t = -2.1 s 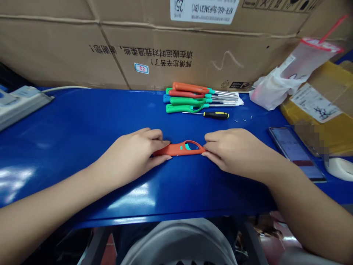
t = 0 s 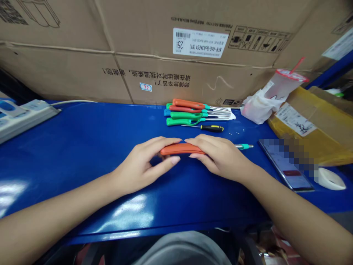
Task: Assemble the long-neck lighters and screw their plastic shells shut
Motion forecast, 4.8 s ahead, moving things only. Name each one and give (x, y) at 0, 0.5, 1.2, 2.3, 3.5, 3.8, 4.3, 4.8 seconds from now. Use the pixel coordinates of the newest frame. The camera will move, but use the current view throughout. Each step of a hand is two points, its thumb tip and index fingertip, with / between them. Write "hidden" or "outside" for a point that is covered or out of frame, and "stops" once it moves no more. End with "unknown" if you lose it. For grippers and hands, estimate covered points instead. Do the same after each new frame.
orange long-neck lighter: (193, 149) (193, 152) (189, 152) (179, 128) (182, 134) (185, 142) (181, 143) (188, 146)
teal plastic collar: (243, 146) (243, 146) (243, 146) (234, 128) (213, 135) (205, 142) (202, 146) (204, 144)
left hand: (178, 155)/(181, 143) (171, 160)/(180, 152) (172, 160)/(180, 151) (159, 130)/(158, 134) (165, 134)/(163, 137) (173, 146)/(171, 145) (171, 145)/(171, 153) (170, 150)/(179, 145)
right hand: (190, 157)/(184, 144) (194, 158)/(187, 145) (195, 152)/(189, 149) (227, 132)/(223, 128) (208, 138)/(205, 138) (200, 146)/(198, 146) (202, 147)/(197, 146) (203, 147)/(201, 145)

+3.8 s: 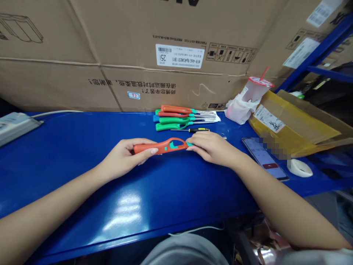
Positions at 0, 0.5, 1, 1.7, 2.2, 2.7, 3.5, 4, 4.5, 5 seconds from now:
orange long-neck lighter: (172, 146) (169, 148) (176, 150) (179, 155) (182, 156) (182, 156) (193, 165) stops
black and yellow screwdriver: (194, 130) (194, 130) (194, 130) (193, 131) (210, 115) (207, 117) (198, 121) (189, 131) (189, 134) (183, 137)
teal plastic collar: (190, 145) (187, 149) (190, 147) (193, 150) (196, 151) (197, 151) (208, 160) (205, 161) hidden hidden
small screw: hidden hidden hidden hidden hidden hidden (171, 154) (164, 158) (164, 159) (163, 162)
left hand: (161, 151)/(160, 150) (159, 150)/(160, 158) (159, 155)/(168, 150) (160, 163)/(163, 152) (162, 164)/(164, 152) (164, 165)/(165, 153) (175, 179)/(177, 163) (168, 166)/(171, 156) (166, 163)/(169, 162) (165, 165)/(168, 166)
right hand: (187, 149)/(187, 149) (189, 150)/(185, 149) (191, 149)/(189, 148) (198, 137)/(198, 135) (212, 115)/(213, 113) unknown

